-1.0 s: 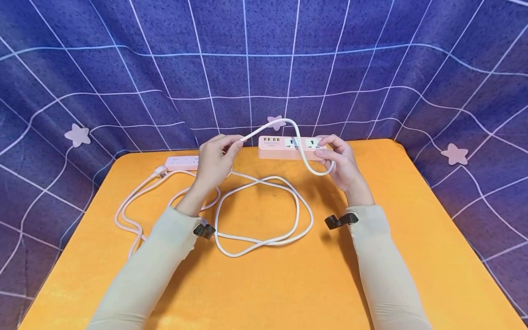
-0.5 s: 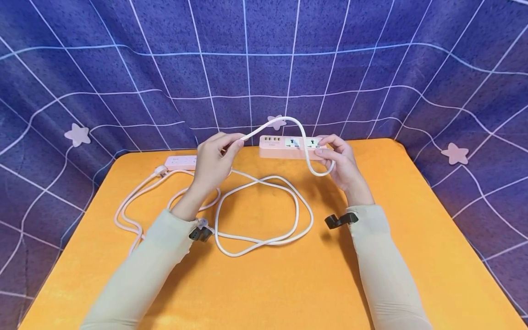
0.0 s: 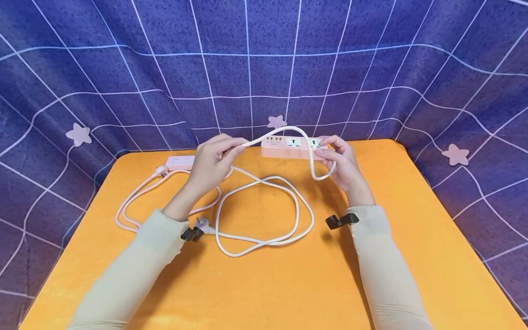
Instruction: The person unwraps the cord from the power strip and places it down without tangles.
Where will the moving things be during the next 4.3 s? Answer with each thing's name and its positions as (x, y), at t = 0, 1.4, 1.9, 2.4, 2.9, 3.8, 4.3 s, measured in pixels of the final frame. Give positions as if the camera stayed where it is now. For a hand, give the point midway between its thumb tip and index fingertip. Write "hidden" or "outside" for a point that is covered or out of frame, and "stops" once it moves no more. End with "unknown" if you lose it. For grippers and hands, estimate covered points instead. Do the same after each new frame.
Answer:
peach power strip with white sockets: (295, 148) (296, 148) (297, 148) (294, 152) (294, 155) stops
white power cord with plug: (268, 199) (269, 214) (270, 217) stops
left hand: (240, 145) (242, 213) (247, 230) (251, 243) (256, 247) (266, 257) (270, 262)
right hand: (314, 149) (312, 149) (313, 150) (309, 151) (304, 153) (305, 157) (304, 158)

